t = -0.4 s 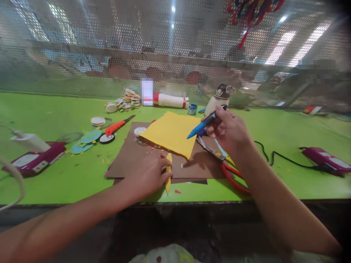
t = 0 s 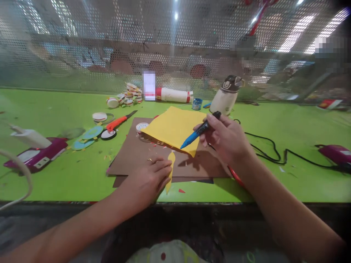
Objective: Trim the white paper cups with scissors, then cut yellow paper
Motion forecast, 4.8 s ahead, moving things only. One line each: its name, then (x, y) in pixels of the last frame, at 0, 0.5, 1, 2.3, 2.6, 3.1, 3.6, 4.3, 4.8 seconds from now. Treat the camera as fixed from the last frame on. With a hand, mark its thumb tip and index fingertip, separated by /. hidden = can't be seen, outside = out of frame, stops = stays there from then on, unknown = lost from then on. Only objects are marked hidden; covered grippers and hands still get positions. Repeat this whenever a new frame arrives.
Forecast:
blue and black marker: (201, 130) (185, 135) (181, 136) (181, 138) (181, 139) (181, 142) (182, 140) (182, 145) (185, 139)
left hand: (170, 177)/(175, 173) (165, 179)/(175, 171) (162, 185)/(174, 170) (162, 180)/(174, 170) (162, 180)/(174, 170) (162, 180)/(174, 171) (163, 180)/(174, 171) (162, 180)/(174, 172) (165, 179)/(175, 172)
right hand: (207, 115)/(208, 123) (191, 134)/(190, 130) (188, 138)/(186, 135) (186, 139)/(186, 138) (186, 140)/(186, 139) (186, 147)/(181, 142) (189, 143)/(185, 139) (184, 153)/(180, 147) (191, 143)/(188, 138)

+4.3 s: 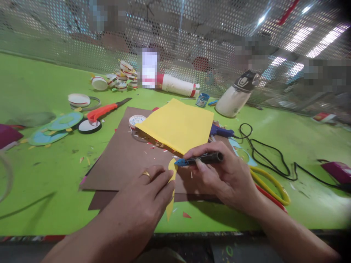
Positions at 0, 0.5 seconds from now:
blue and black marker: (199, 159) (211, 155)
right hand: (197, 167)/(192, 159) (210, 157)/(208, 150)

